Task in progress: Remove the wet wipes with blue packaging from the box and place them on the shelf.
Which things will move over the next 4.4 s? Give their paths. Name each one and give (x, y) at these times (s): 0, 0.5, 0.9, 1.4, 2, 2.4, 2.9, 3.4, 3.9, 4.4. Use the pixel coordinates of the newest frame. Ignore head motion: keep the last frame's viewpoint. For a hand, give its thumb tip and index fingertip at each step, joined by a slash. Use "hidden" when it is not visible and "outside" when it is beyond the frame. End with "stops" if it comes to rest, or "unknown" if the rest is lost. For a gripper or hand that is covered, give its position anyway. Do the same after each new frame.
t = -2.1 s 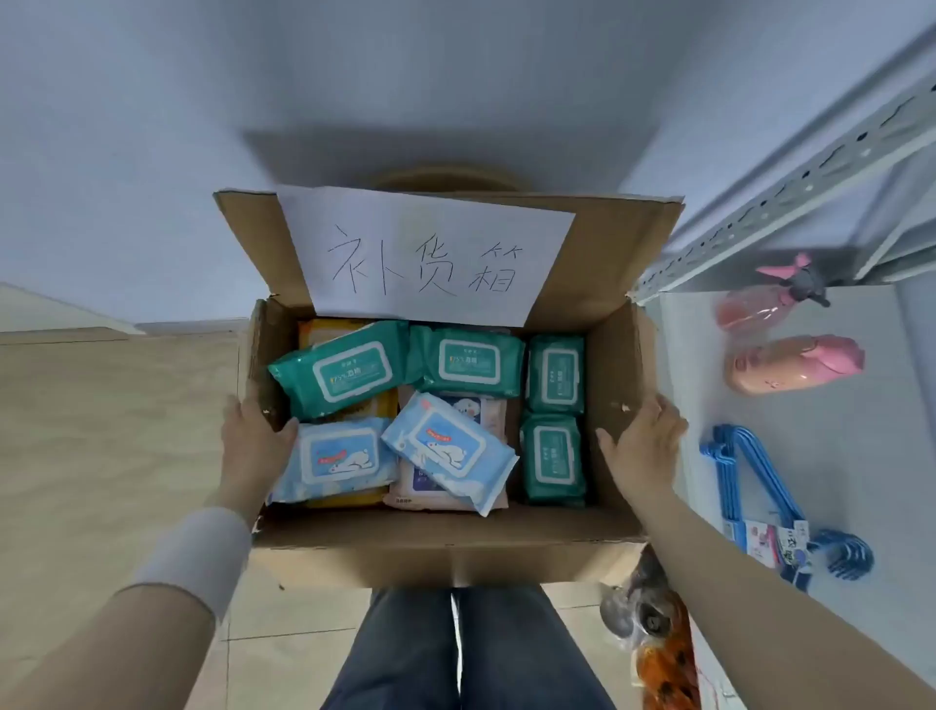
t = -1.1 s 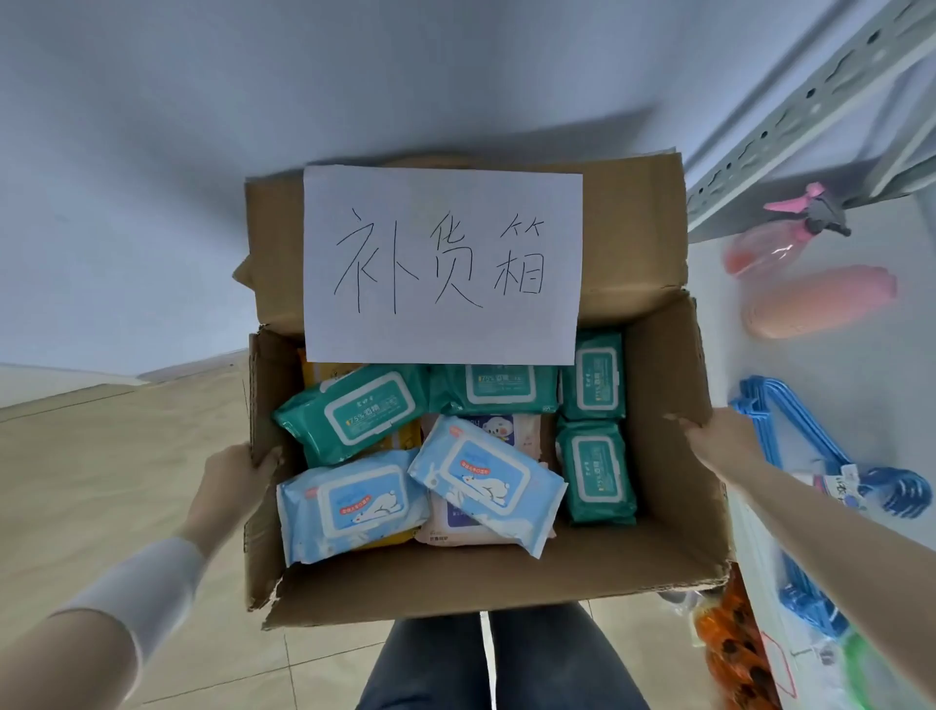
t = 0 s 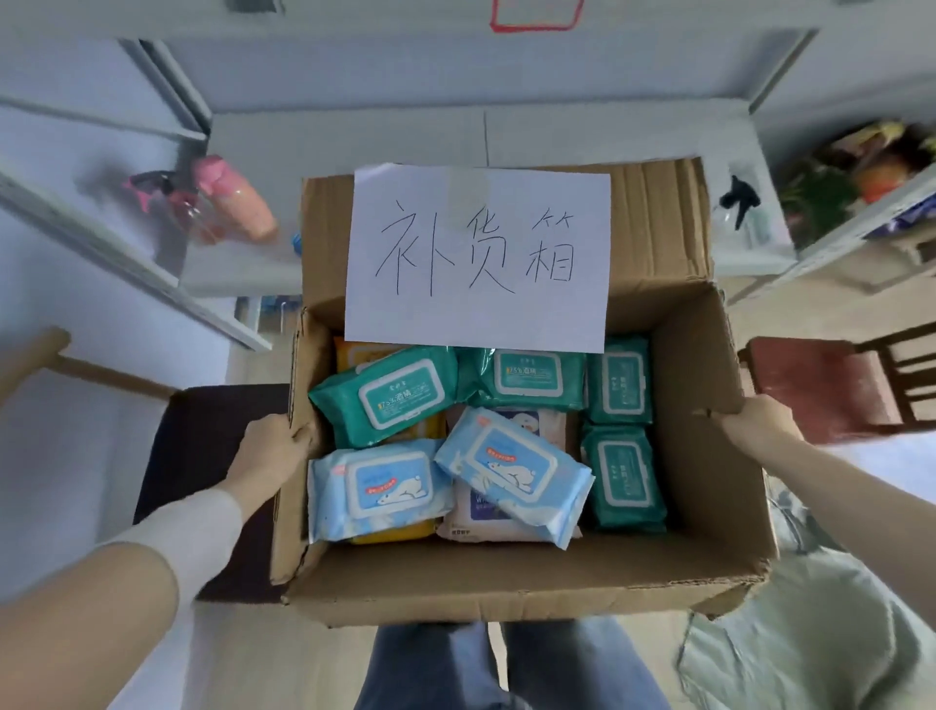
cardboard box with paper sign: (519, 425) (796, 426) outside outside (913, 387) (897, 385) (896, 384) (903, 386) (907, 370) (907, 370)
blue wet wipes pack: (380, 489) (380, 489) (380, 489) (380, 489) (380, 489) (380, 489) (380, 489) (380, 489) (811, 319) (816, 321)
blue wet wipes pack: (513, 474) (513, 474) (513, 474) (513, 474) (513, 474) (513, 474) (513, 474) (513, 474) (846, 388) (854, 388)
left hand: (309, 423)/(299, 447) (600, 314)/(586, 326) (806, 247)/(780, 244) (908, 242)/(882, 237) (863, 269)/(844, 266) (845, 273)/(826, 268) (849, 274)/(837, 267) (863, 276)/(853, 261) (811, 312)/(821, 294) (819, 317)/(815, 301)
right hand: (707, 412)/(727, 429) outside outside outside outside outside outside/(924, 523) outside (862, 386)/(837, 418) (863, 386)/(841, 402)

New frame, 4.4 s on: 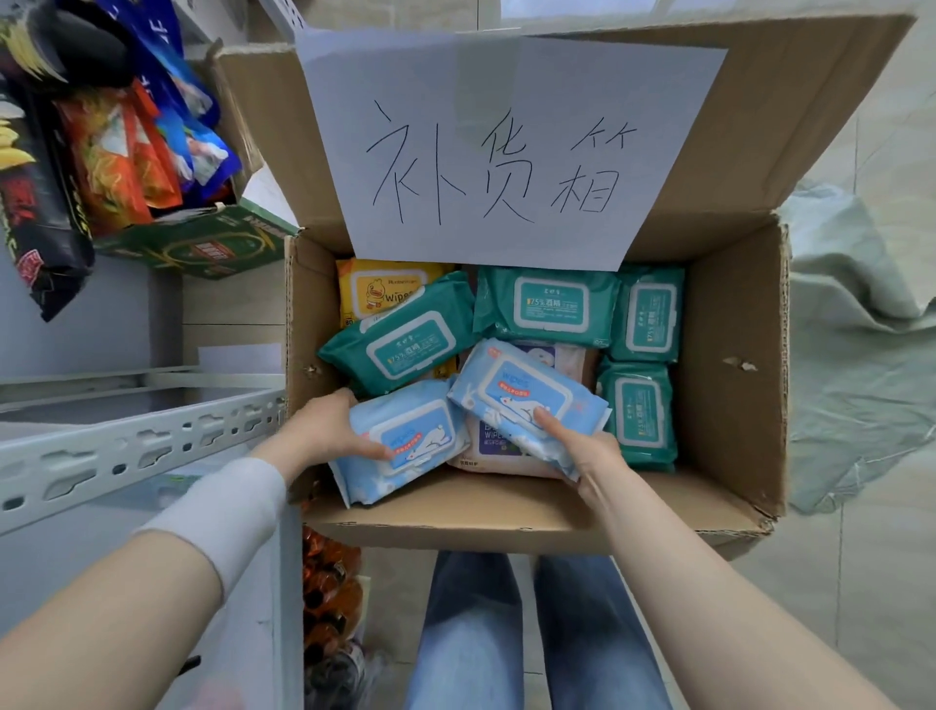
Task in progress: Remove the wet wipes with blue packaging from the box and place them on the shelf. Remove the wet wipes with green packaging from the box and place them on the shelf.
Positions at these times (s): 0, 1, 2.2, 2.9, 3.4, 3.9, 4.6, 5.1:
blue wet wipes pack: (402, 441) (336, 471) hidden hidden hidden hidden hidden hidden
blue wet wipes pack: (528, 404) (629, 509) hidden hidden hidden hidden hidden hidden
left hand: (396, 454)/(362, 417) (296, 497)/(244, 491) unknown
right hand: (529, 410)/(547, 421) (645, 531)/(633, 490) unknown

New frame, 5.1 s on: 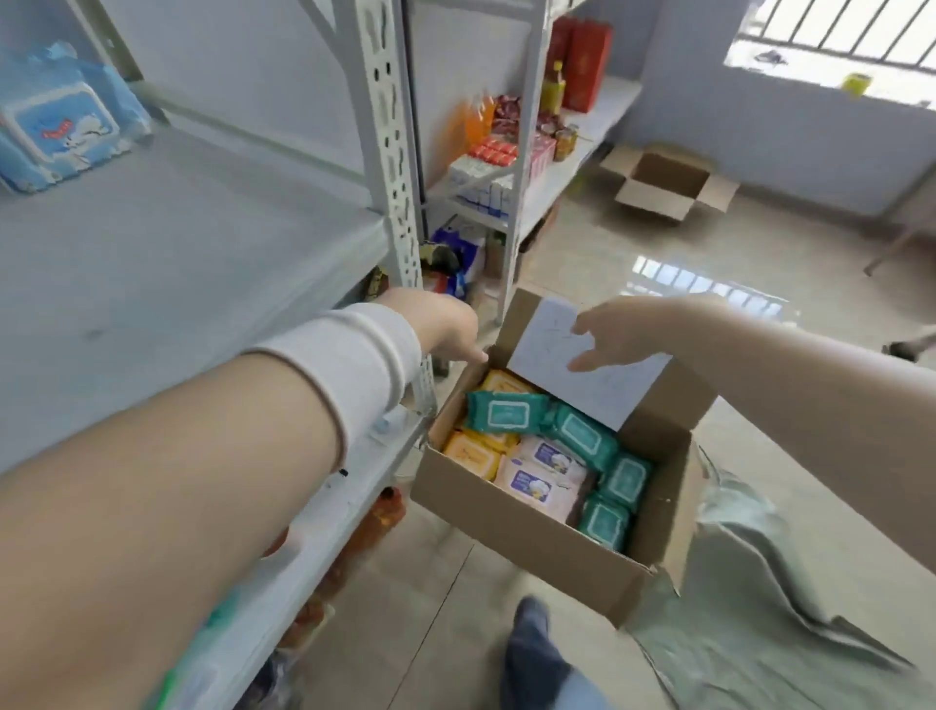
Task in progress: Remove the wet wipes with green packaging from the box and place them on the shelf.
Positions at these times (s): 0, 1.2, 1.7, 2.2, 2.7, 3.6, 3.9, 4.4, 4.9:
green wet wipes pack: (506, 413) (509, 409) (514, 411) (514, 429) (132, 419) outside outside outside outside
green wet wipes pack: (579, 435) (578, 439) (593, 449) (624, 466) (471, 380) outside outside outside outside
left hand: (487, 354)/(457, 336) (496, 421)/(490, 398) (508, 421)/(497, 409) (498, 432)/(486, 425) (23, 419)/(1, 401) outside outside outside outside
right hand: (562, 355)/(576, 331) (581, 435)/(601, 449) (594, 446)/(604, 456) (633, 469)/(631, 461) (508, 403)/(487, 378) outside outside outside outside

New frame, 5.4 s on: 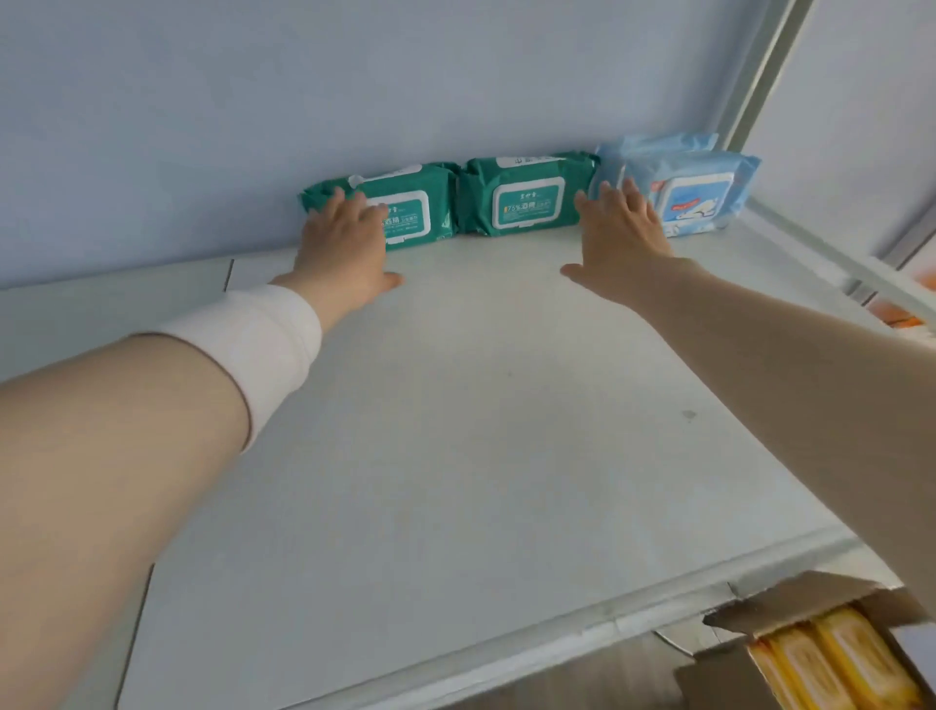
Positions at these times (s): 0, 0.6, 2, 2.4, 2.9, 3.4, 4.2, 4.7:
green wet wipes pack: outside outside outside outside outside outside outside (672, 547)
left hand: (403, 280)/(379, 200) outside outside outside outside outside/(903, 701) outside (671, 534)/(653, 470)
right hand: (559, 267)/(580, 193) outside outside outside outside outside outside outside

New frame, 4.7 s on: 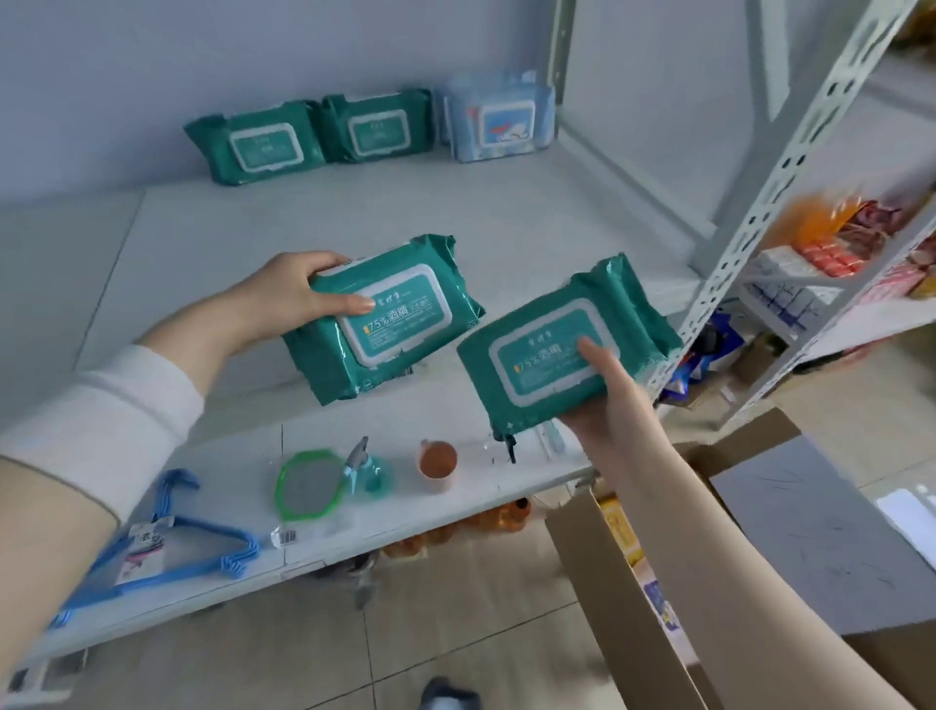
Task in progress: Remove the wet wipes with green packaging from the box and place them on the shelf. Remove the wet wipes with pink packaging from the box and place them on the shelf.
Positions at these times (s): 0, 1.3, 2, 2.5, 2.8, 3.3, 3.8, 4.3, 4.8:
green wet wipes pack: (386, 318) (284, 195) (287, 161) (281, 149) stops
green wet wipes pack: (563, 351) (447, 182) (404, 152) (396, 149) stops
pink baby wipes pack: (665, 615) (665, 615) (665, 615) (665, 615) (665, 615) (665, 615) (665, 615) (669, 606) (676, 596)
left hand: (372, 301)/(370, 270) (246, 188)/(232, 158) (255, 154)/(234, 115) (294, 156)/(285, 114) (462, 229)/(459, 217) (802, 485)/(776, 459) (709, 576)/(707, 554) (691, 578)/(714, 568) (694, 581)/(706, 574)
right hand: (571, 345)/(568, 335) (474, 161)/(461, 158) (426, 154)/(436, 148) (427, 165)/(457, 137) (535, 240)/(546, 221) (905, 530)/(925, 520) (726, 654)/(756, 676) (672, 621)/(693, 658) (667, 594)/(681, 624)

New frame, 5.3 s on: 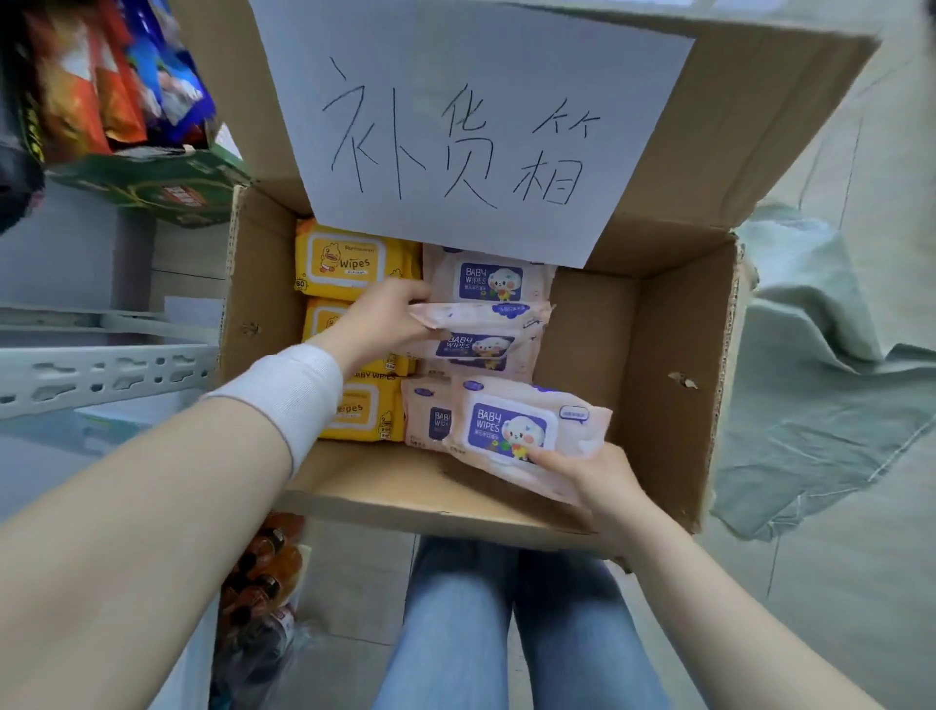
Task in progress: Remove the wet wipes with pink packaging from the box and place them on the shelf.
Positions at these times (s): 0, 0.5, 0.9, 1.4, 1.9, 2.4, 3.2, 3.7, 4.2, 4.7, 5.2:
pink baby wipes pack: (524, 435) outside hidden hidden hidden hidden hidden hidden hidden hidden hidden
pink baby wipes pack: (490, 280) (490, 280) (490, 280) (490, 280) (490, 280) (490, 280) (490, 280) (490, 280) (490, 280) (512, 294) (442, 374)
pink baby wipes pack: (436, 416) (436, 416) (436, 416) (436, 416) (436, 416) (436, 416) (436, 416) (436, 416) (436, 416) (465, 424) (605, 491)
right hand: (520, 450)/(534, 437) outside unknown

